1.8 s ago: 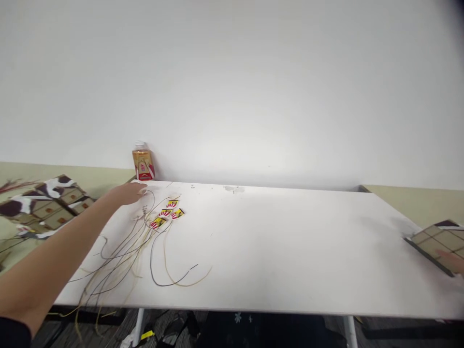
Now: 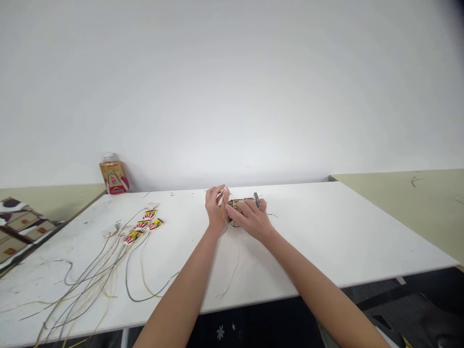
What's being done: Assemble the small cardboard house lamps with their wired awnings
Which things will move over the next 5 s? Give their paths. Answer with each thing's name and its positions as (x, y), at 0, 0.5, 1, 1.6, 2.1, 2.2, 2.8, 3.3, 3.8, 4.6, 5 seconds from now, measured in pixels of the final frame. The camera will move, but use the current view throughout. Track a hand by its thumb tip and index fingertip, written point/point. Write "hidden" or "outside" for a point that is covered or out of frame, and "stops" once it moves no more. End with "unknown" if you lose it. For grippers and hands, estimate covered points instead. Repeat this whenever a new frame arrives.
red, white and yellow awning with wires: (221, 196) (226, 197) (229, 196) (212, 194) (208, 195) (209, 194) (218, 195) (219, 196) (215, 197) (217, 196) (221, 198)
left hand: (228, 191)/(226, 186) (232, 195)/(231, 190) (233, 195)/(233, 190) (218, 191)/(213, 187) (213, 190)/(208, 188) (213, 191)/(208, 188) (224, 192)/(220, 189) (225, 192)/(222, 189) (220, 193)/(216, 190) (222, 192)/(219, 190) (227, 193)/(224, 189)
right hand: (235, 212)/(227, 207) (232, 218)/(237, 225) (267, 186)/(263, 186) (268, 190)/(267, 191) (264, 200)/(264, 202) (265, 194)/(265, 197) (254, 197)/(254, 198) (258, 196)/(255, 193) (264, 203)/(261, 199) (257, 210)/(252, 200) (260, 205)/(259, 203)

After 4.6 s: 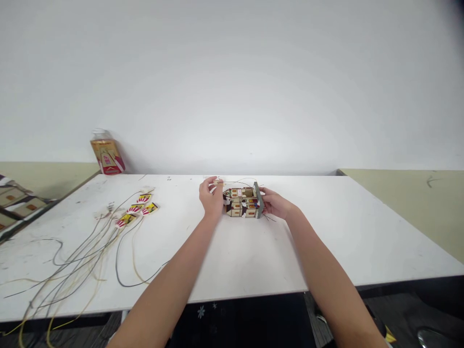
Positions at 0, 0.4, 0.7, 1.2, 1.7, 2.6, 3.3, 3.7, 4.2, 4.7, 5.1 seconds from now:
red, white and yellow awning with wires: (215, 185) (220, 186) (234, 187) (237, 190) (234, 187) (236, 186) (247, 187) stops
left hand: (221, 180)/(217, 178) (226, 181)/(223, 178) (236, 188)/(236, 181) (239, 193)/(240, 183) (235, 190)/(237, 182) (236, 189)/(239, 182) (243, 192)/(247, 188) (247, 196)/(249, 189) (242, 191)/(245, 186) stops
right hand: (258, 202)/(253, 191) (262, 197)/(260, 195) (271, 187)/(271, 186) (283, 181)/(281, 180) (279, 192)/(276, 192) (287, 190)/(284, 184) (251, 192)/(250, 190) (250, 194)/(248, 188) (252, 193)/(251, 187) (255, 192)/(254, 185) (256, 191)/(251, 187)

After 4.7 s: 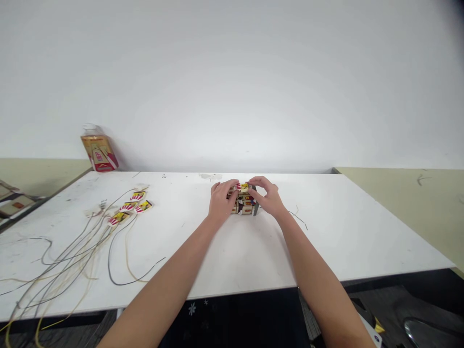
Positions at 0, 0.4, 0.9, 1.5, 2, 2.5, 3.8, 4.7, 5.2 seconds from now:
small cardboard house with grey base: (243, 200) (243, 201) (244, 201) (244, 201) (244, 201) (245, 201) (245, 200) (187, 181) outside
red, white and yellow awning with wires: (243, 188) (244, 187) (244, 188) (244, 188) (244, 188) (245, 189) (246, 190) (201, 168) outside
left hand: (235, 190)/(239, 183) (236, 190)/(238, 181) (239, 194)/(241, 185) (240, 193)/(242, 187) (240, 192)/(243, 187) (241, 191)/(244, 189) (243, 197)/(244, 190) (187, 190)/(179, 159) outside
right hand: (250, 189)/(249, 182) (251, 189)/(247, 185) (252, 192)/(247, 187) (250, 190)/(247, 188) (250, 190)/(247, 189) (249, 191)/(248, 194) (245, 200)/(250, 195) (249, 201)/(254, 176) (244, 206)/(245, 189)

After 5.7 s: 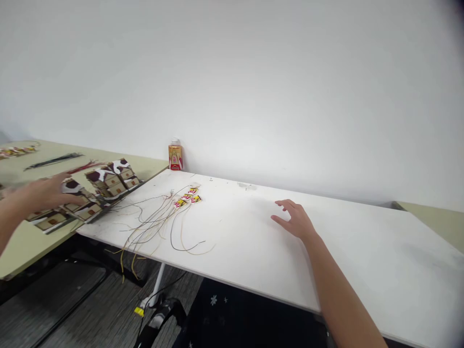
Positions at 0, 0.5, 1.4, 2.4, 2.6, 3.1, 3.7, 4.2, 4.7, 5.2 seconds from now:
small cardboard house with grey base: (68, 200) (41, 204) (41, 204) hidden hidden hidden hidden hidden hidden hidden
small cardboard house with grey base: outside outside outside outside (407, 234) (289, 202) (280, 209) (284, 209) (287, 211) (283, 206)
red, white and yellow awning with wires: (166, 196) (166, 196) (188, 148) (285, 215) (284, 217) (280, 223) (278, 216) (283, 226) (287, 230) (296, 244)
right hand: (273, 216)/(275, 205) (272, 215)/(273, 206) (275, 211)/(276, 207) outside (413, 246)/(430, 241) (287, 216)/(280, 207) (287, 219)/(284, 216) (292, 210)/(277, 206) (299, 207)/(295, 206) (313, 198)/(307, 189)

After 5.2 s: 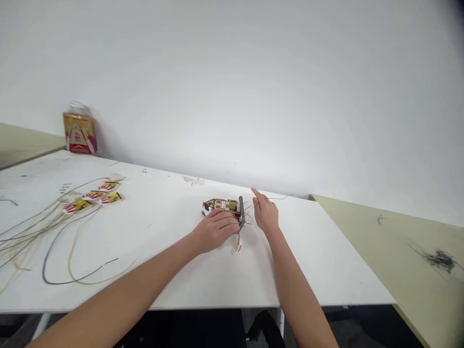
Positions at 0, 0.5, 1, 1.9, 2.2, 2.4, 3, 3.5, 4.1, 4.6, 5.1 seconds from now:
red, white and yellow awning with wires: (238, 245) (244, 264) (249, 266) (253, 289) (253, 285) (251, 281) (249, 281) (248, 281) (247, 279) stops
left hand: (234, 229)/(239, 232) (241, 240)/(244, 244) (236, 234)/(250, 231) (227, 215)/(235, 210) (222, 211)/(228, 208) (220, 208)/(226, 207) (220, 210)/(225, 209) (226, 213)/(228, 216) (226, 213)/(229, 215) (224, 214)/(231, 214) (243, 284)/(250, 268)
right hand: (256, 198)/(253, 189) (251, 200)/(247, 191) (256, 199)/(253, 192) (232, 217)/(229, 216) (231, 213)/(243, 192) (231, 212)/(242, 195) (229, 223)/(240, 194) (241, 208)/(244, 202) (234, 211)/(237, 205) (234, 212)/(237, 205) (240, 213)/(240, 206)

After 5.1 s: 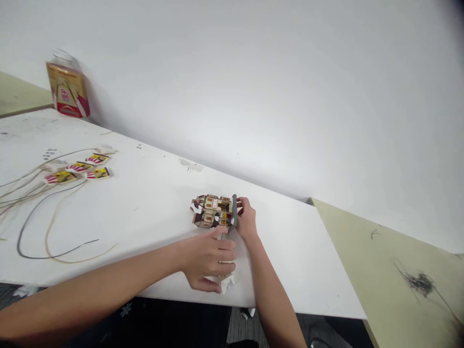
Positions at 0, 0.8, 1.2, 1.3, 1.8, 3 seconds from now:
red, white and yellow awning with wires: (226, 281) (225, 221) (220, 208) (220, 208) (222, 208) (224, 205)
left hand: (222, 289)/(232, 273) (222, 226)/(223, 213) (217, 212)/(215, 205) (217, 211)/(215, 205) (218, 209)/(218, 205) (218, 210)/(219, 203)
right hand: (233, 210)/(234, 202) (235, 214)/(232, 213) (252, 212)/(252, 201) (255, 210)/(256, 199) (225, 212)/(227, 209) (230, 208)/(230, 206)

